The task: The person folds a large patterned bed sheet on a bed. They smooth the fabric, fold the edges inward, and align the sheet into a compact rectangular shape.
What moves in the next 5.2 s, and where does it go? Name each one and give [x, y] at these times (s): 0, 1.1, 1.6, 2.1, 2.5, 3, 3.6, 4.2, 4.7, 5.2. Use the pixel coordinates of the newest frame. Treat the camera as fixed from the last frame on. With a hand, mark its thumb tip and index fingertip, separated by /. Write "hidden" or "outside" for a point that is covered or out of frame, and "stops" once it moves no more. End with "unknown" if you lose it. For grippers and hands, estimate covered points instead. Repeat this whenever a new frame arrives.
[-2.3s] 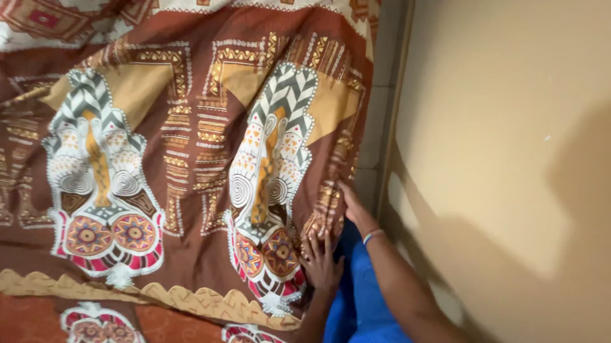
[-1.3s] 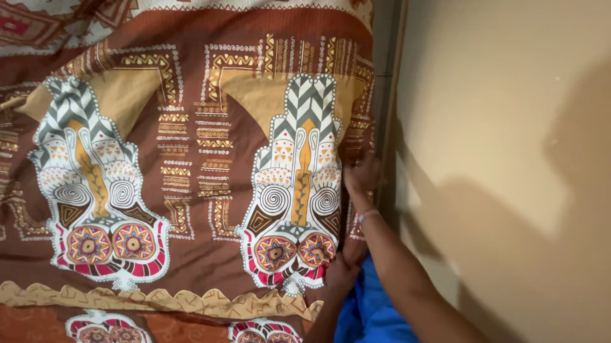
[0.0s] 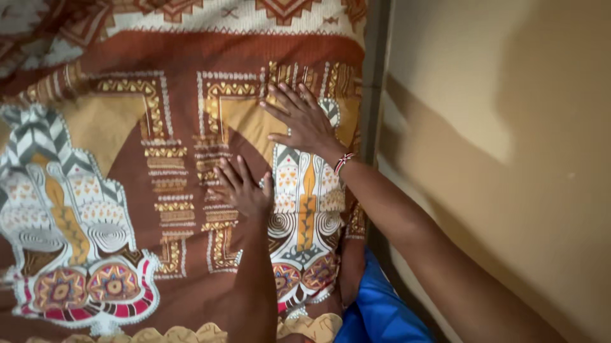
brown and orange patterned bed sheet: [181, 176] [194, 166] [211, 213] [211, 286] [211, 286] [211, 286] [211, 286] [211, 286] [211, 286] [223, 256]
left hand: [267, 170]/[238, 154] [261, 166]/[235, 151] [265, 193]/[248, 177] [280, 292]/[264, 281] [280, 282]/[264, 273] [279, 283]/[263, 274] [281, 287]/[265, 277] [279, 283]/[264, 273] [280, 284]/[265, 276] [285, 290]/[269, 279]

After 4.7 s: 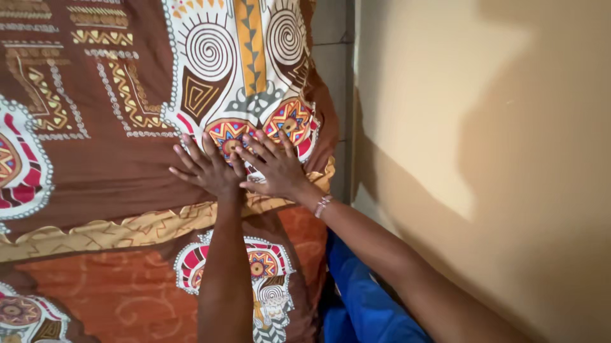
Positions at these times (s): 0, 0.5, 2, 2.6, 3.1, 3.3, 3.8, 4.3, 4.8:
brown and orange patterned bed sheet: [162, 171] [149, 125] [149, 211] [144, 326] [168, 307] [166, 317] outside [164, 338] outside
left hand: [230, 148]/[203, 132] [237, 152]/[208, 133] [328, 286]/[317, 279] outside outside outside outside outside outside
right hand: [244, 182]/[240, 146] [341, 131]/[337, 129] [358, 226]/[361, 213] [316, 293]/[318, 273] [321, 264]/[318, 261] [327, 276]/[323, 273] [390, 330]/[391, 321] [353, 283]/[364, 269] [326, 316]/[328, 311]

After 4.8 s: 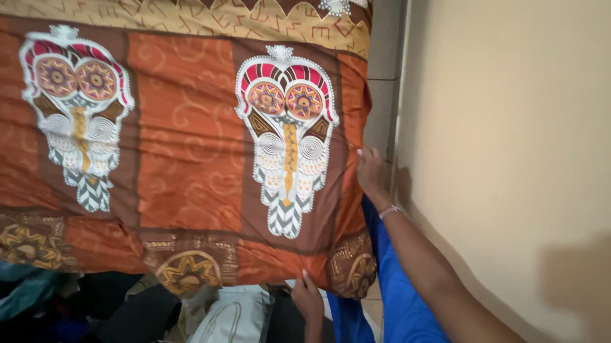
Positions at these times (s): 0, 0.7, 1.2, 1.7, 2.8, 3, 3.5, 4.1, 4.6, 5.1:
brown and orange patterned bed sheet: [186, 143] [204, 131] [225, 120] [227, 102] [227, 19] [239, 9] [229, 43] [225, 65] [200, 133] [198, 147]
left hand: [305, 269]/[307, 281] [315, 226]/[315, 218] [330, 134]/[323, 112] [364, 166]/[362, 161] [335, 88]/[334, 71] [334, 87]/[334, 69] [336, 83]/[336, 66] [342, 119]/[338, 95] [347, 230]/[347, 216] [334, 269]/[330, 271]
right hand: [358, 152]/[360, 156] [290, 167]/[293, 145] [303, 257]/[290, 234] [309, 267]/[304, 266] outside outside [350, 21]/[355, 20] [297, 57]/[302, 34] [278, 179]/[272, 156] [294, 255]/[287, 229]

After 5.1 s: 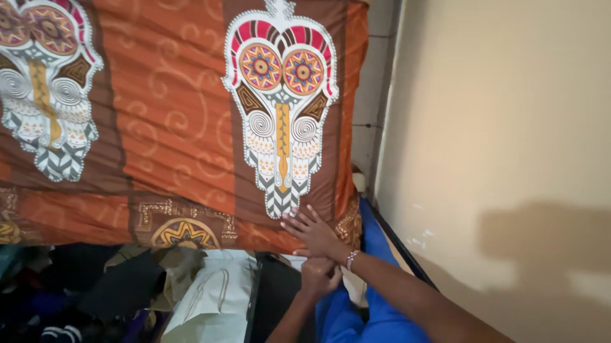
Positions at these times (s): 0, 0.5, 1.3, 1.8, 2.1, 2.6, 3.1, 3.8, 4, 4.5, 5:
brown and orange patterned bed sheet: [181, 124] [194, 138] [205, 143] [201, 144] [198, 143] [187, 159] [163, 158] [144, 167] [143, 151] [150, 126] [130, 119]
left hand: [337, 265]/[332, 268] [303, 242]/[306, 238] [321, 242]/[321, 244] [311, 239]/[321, 240] [315, 245]/[322, 239] [325, 244]/[328, 241] [244, 257]/[251, 249] [192, 274]/[190, 265] [200, 269]/[200, 269] [123, 245]/[136, 241] [25, 249]/[37, 248]
right hand: [292, 250]/[284, 221] [357, 227]/[350, 229] [351, 231]/[352, 234] [326, 251]/[321, 241] [324, 247]/[322, 243] [324, 251]/[325, 245] [311, 245]/[326, 231] [304, 252]/[305, 235] [314, 260]/[309, 233] [287, 249]/[291, 240] [103, 244]/[116, 220]

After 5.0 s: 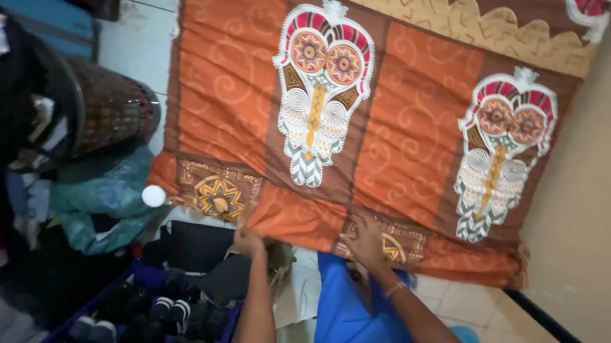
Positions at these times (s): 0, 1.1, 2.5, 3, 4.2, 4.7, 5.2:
brown and orange patterned bed sheet: [368, 133] [349, 125] [260, 115] [277, 119] [279, 130] [275, 135] [264, 137]
left hand: [240, 226]/[243, 225] [164, 160]/[151, 162] [59, 174]/[73, 162] [133, 168]/[134, 155] [145, 149]/[157, 152] [141, 141]/[153, 133] [175, 157]/[164, 137]
right hand: [342, 238]/[353, 220] [313, 225]/[331, 226] [245, 243]/[253, 235] [246, 229]/[247, 224] [208, 216]/[209, 216] [230, 212]/[234, 208] [210, 187]/[234, 182]

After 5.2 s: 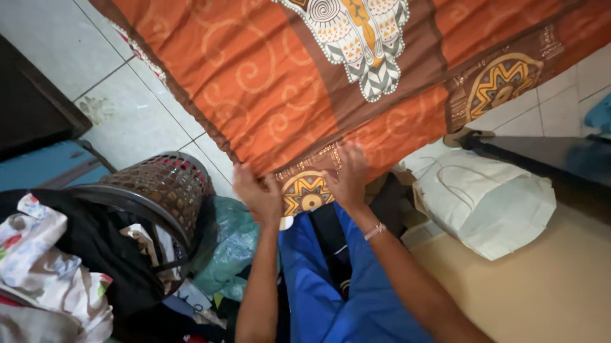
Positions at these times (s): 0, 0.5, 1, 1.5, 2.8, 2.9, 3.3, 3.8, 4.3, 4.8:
brown and orange patterned bed sheet: [325, 81] [327, 88] [332, 89] [335, 83] outside outside outside outside outside outside
left hand: [270, 179]/[246, 171] [261, 167]/[246, 161] [237, 200]/[247, 191] [261, 197]/[247, 199] [458, 125]/[436, 84] [465, 126]/[440, 83] [457, 99]/[439, 88] outside outside outside
right hand: [325, 172]/[342, 147] [325, 175]/[332, 160] [322, 172]/[317, 164] [323, 180]/[328, 188] [569, 40]/[606, 13] [561, 43]/[598, 12] [598, 11]/[591, 19] outside outside outside

